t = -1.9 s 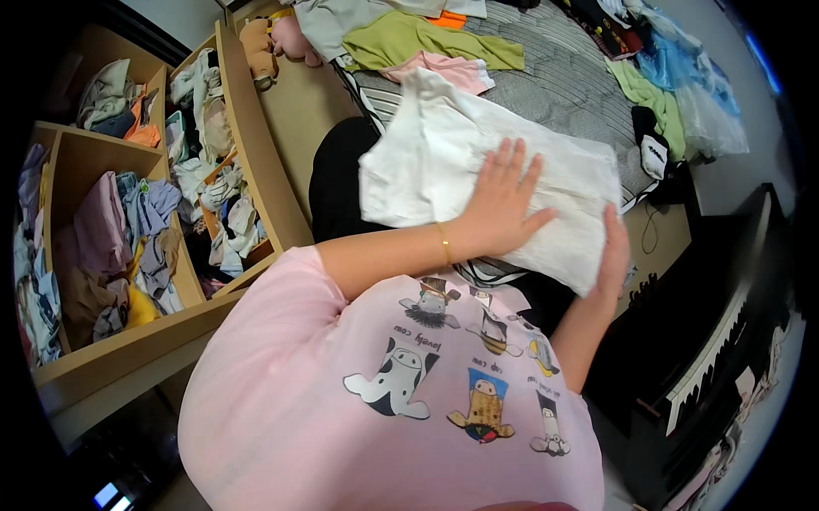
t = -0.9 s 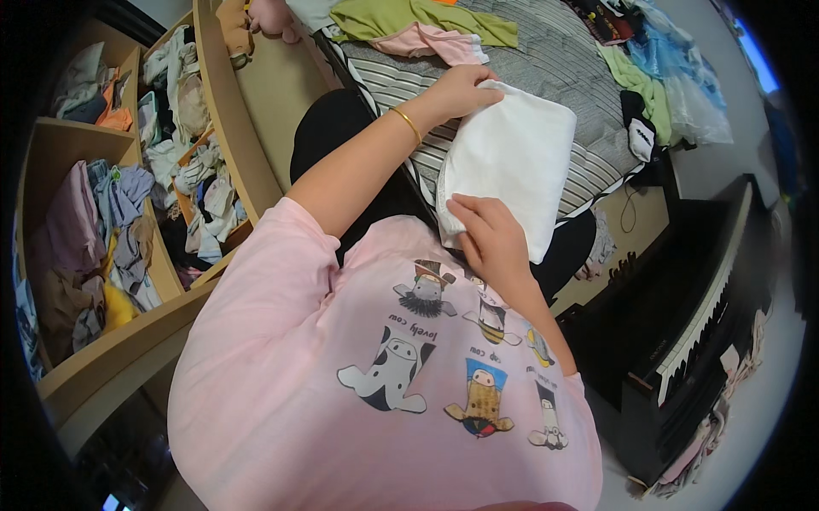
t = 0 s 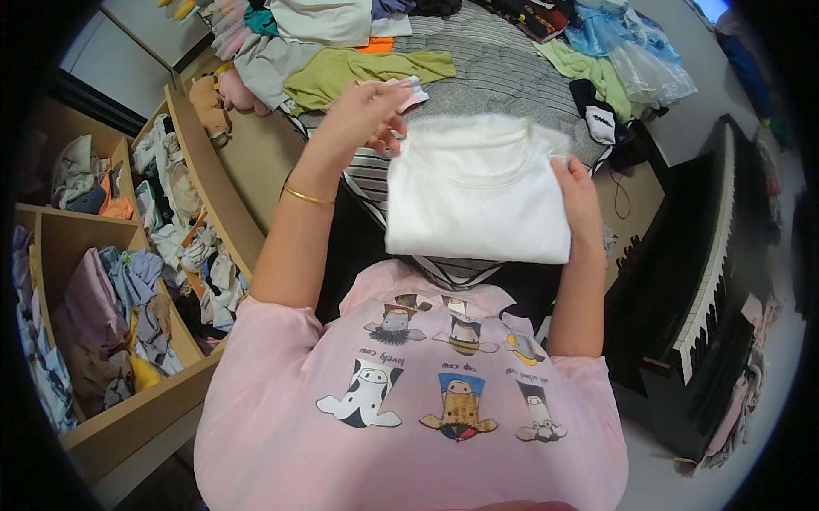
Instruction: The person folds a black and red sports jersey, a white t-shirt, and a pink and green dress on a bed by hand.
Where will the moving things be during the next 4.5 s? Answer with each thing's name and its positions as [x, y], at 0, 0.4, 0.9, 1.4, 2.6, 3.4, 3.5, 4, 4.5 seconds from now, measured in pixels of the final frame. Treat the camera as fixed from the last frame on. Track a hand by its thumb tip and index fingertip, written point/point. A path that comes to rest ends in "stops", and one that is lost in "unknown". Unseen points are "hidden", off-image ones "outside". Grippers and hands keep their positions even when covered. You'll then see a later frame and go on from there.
left hand: [412, 97]/[412, 106] [411, 177]/[400, 169] [413, 161]/[403, 157] [407, 140]/[415, 128] [435, 185]/[448, 186] [465, 191]/[458, 149] [465, 194]/[455, 149] [431, 201]/[406, 157] [422, 211]/[426, 199]
right hand: [557, 164]/[554, 153] [533, 177]/[538, 166] [544, 169]/[547, 166] [539, 192]/[566, 176] [477, 209]/[489, 179] [496, 181]/[515, 150] [494, 183]/[515, 151] [515, 207]/[540, 183] [530, 231]/[522, 224]

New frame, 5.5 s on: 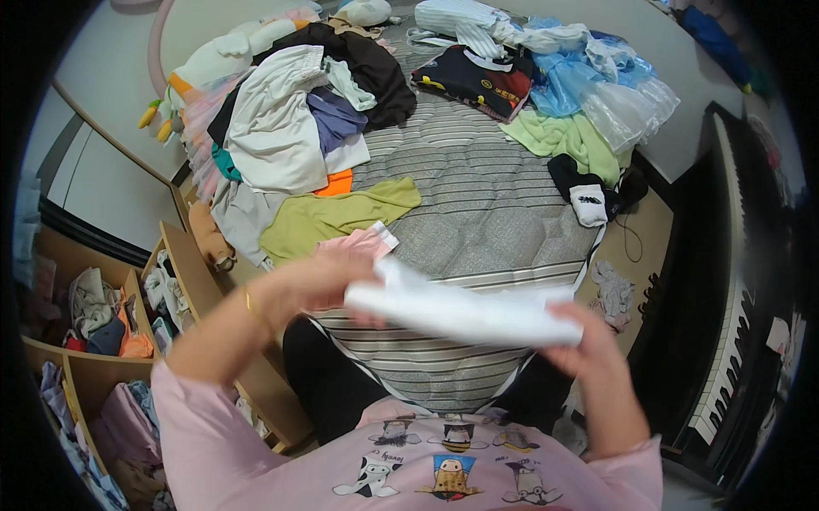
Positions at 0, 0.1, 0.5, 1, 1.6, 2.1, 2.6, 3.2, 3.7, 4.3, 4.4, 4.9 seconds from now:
white t-shirt: [463, 310] [490, 193] [489, 40] [483, 226] stops
pink and green dress: [335, 224] [335, 224] [335, 224] [335, 224] [367, 306] [451, 389] [419, 379] [384, 373] [385, 370] [391, 375] [403, 389] [377, 388]
left hand: [383, 274]/[391, 274] [389, 176]/[390, 176] [409, 40]/[410, 42] [378, 127]/[380, 126] [432, 340]/[429, 328] [421, 354]/[403, 346] [345, 311]/[328, 307] [342, 340]/[359, 317] [312, 323]/[347, 318] [357, 374]/[390, 352] [366, 380]/[396, 355] [318, 375]/[354, 353]
right hand: [553, 302]/[535, 295] [567, 201]/[550, 198] [513, 72]/[512, 72] [487, 179]/[487, 165] [432, 320]/[423, 287] [501, 330]/[480, 326] [607, 321]/[584, 300] [401, 366]/[415, 348] [438, 344]/[456, 327] [372, 426]/[354, 414] [371, 460]/[344, 450] [419, 362]/[409, 341]

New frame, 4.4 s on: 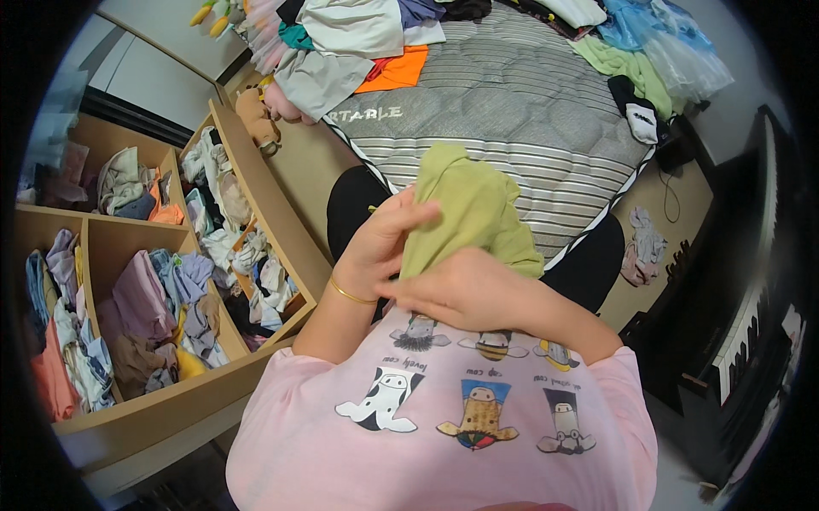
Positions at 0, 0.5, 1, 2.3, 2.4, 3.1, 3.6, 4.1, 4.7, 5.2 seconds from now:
pink and green dress: [467, 217] [433, 226] [449, 204] [505, 224] [507, 225] [489, 215] [507, 213] [512, 240] [522, 238] [525, 251]
left hand: [434, 195]/[464, 183] [385, 183]/[426, 170] [403, 160]/[439, 149] [528, 247]/[517, 222] [532, 261]/[522, 239] [458, 143]/[470, 150] [503, 181]/[515, 141] [501, 192]/[487, 194] [513, 260]/[543, 250] [545, 216]/[552, 207]
right hand: [417, 299]/[389, 283] [478, 212]/[469, 194] [518, 173]/[521, 155] [563, 184]/[561, 174] [563, 188]/[561, 178] [558, 168]/[557, 160] [526, 183]/[505, 160] [581, 216]/[565, 136] [669, 226]/[636, 136] [673, 251]/[636, 158]

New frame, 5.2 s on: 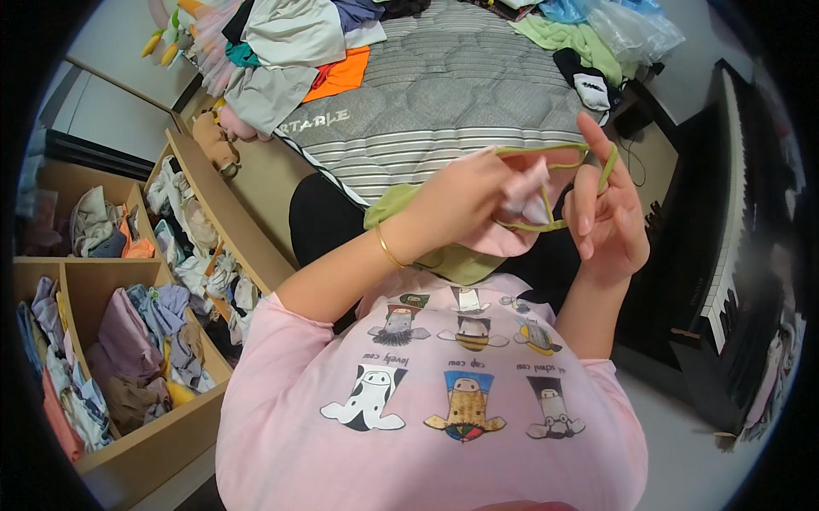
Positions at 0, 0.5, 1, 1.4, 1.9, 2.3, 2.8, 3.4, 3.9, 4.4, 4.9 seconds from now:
pink and green dress: [486, 233] [521, 204] [490, 195] [458, 65] [434, 123] [495, 43] [485, 174] [490, 142] [493, 126] [486, 126] [477, 150]
left hand: [499, 194]/[506, 184] [460, 241]/[471, 220] outside outside outside [343, 103]/[363, 78] [417, 275]/[420, 254] [450, 141]/[453, 109] [492, 131]/[487, 100] [452, 106]/[438, 86] [406, 205]/[405, 190]
right hand: [631, 203]/[580, 119] [751, 267]/[709, 102] outside outside outside [641, 139]/[622, 115] [569, 302]/[565, 299] [529, 146]/[537, 127] [501, 118]/[510, 94] [524, 126]/[530, 126] [536, 193]/[532, 168]

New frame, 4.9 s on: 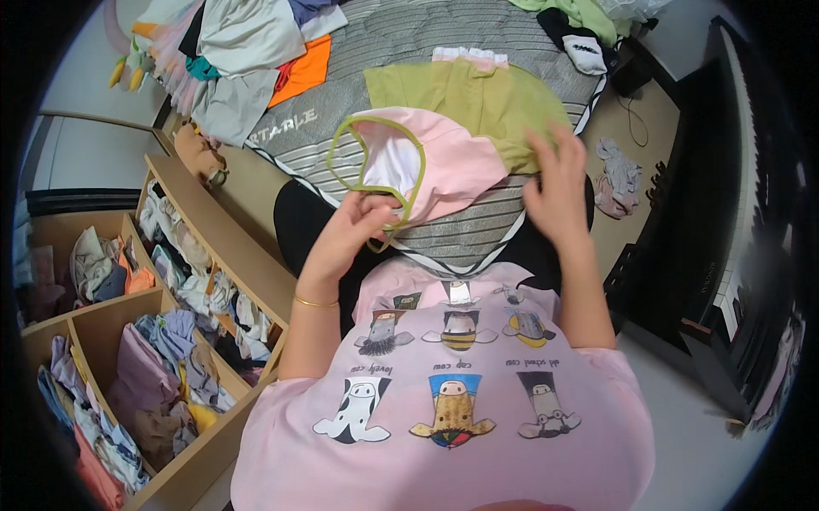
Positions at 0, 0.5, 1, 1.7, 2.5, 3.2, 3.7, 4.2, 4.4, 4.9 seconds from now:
pink and green dress: [461, 134] [414, 163] [413, 161] [432, 186] [438, 184] [398, 155] [405, 150] [399, 150] [407, 151] [414, 130]
left hand: [388, 206]/[388, 185] [304, 185]/[297, 180] [375, 225]/[363, 203] [400, 274]/[411, 260] [363, 260]/[375, 247] [276, 150]/[290, 144] [367, 212]/[362, 202] [347, 213]/[349, 214] [363, 222]/[357, 222] [503, 136]/[475, 135]
right hand: [532, 176]/[526, 149] [539, 216]/[524, 192] [482, 222]/[481, 199] [519, 211]/[521, 208] [533, 134]/[534, 122] [406, 61]/[398, 43] [457, 152]/[453, 133] [485, 179]/[471, 161] [515, 184]/[509, 164] [461, 219]/[457, 211]

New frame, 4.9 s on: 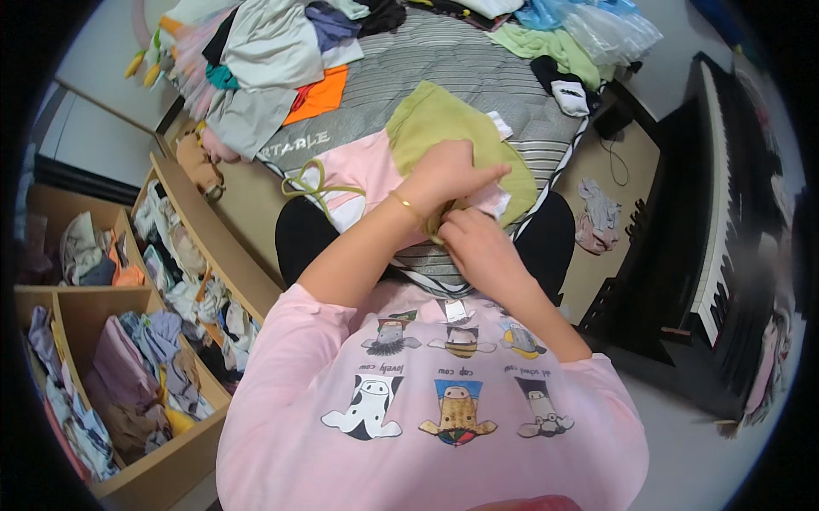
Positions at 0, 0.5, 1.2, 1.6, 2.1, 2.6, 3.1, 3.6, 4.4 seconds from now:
pink and green dress: [416, 160] [432, 167] [425, 175] [420, 178] [421, 177] [435, 173] [436, 177] [431, 176] [423, 173]
left hand: [494, 170]/[468, 168] [407, 136]/[430, 137] [350, 128]/[381, 128] [362, 133]/[398, 126] [367, 117]/[394, 121] [402, 130]/[418, 146] [399, 130]/[413, 145] [408, 133]/[420, 145] [319, 156]/[314, 171]
right hand: [454, 242]/[451, 234] [495, 189]/[500, 181] [471, 143]/[466, 131] [462, 131]/[470, 132] [432, 126]/[432, 131] [488, 146]/[492, 146] [499, 134]/[504, 121] [520, 134]/[524, 127] [476, 68]/[473, 76]

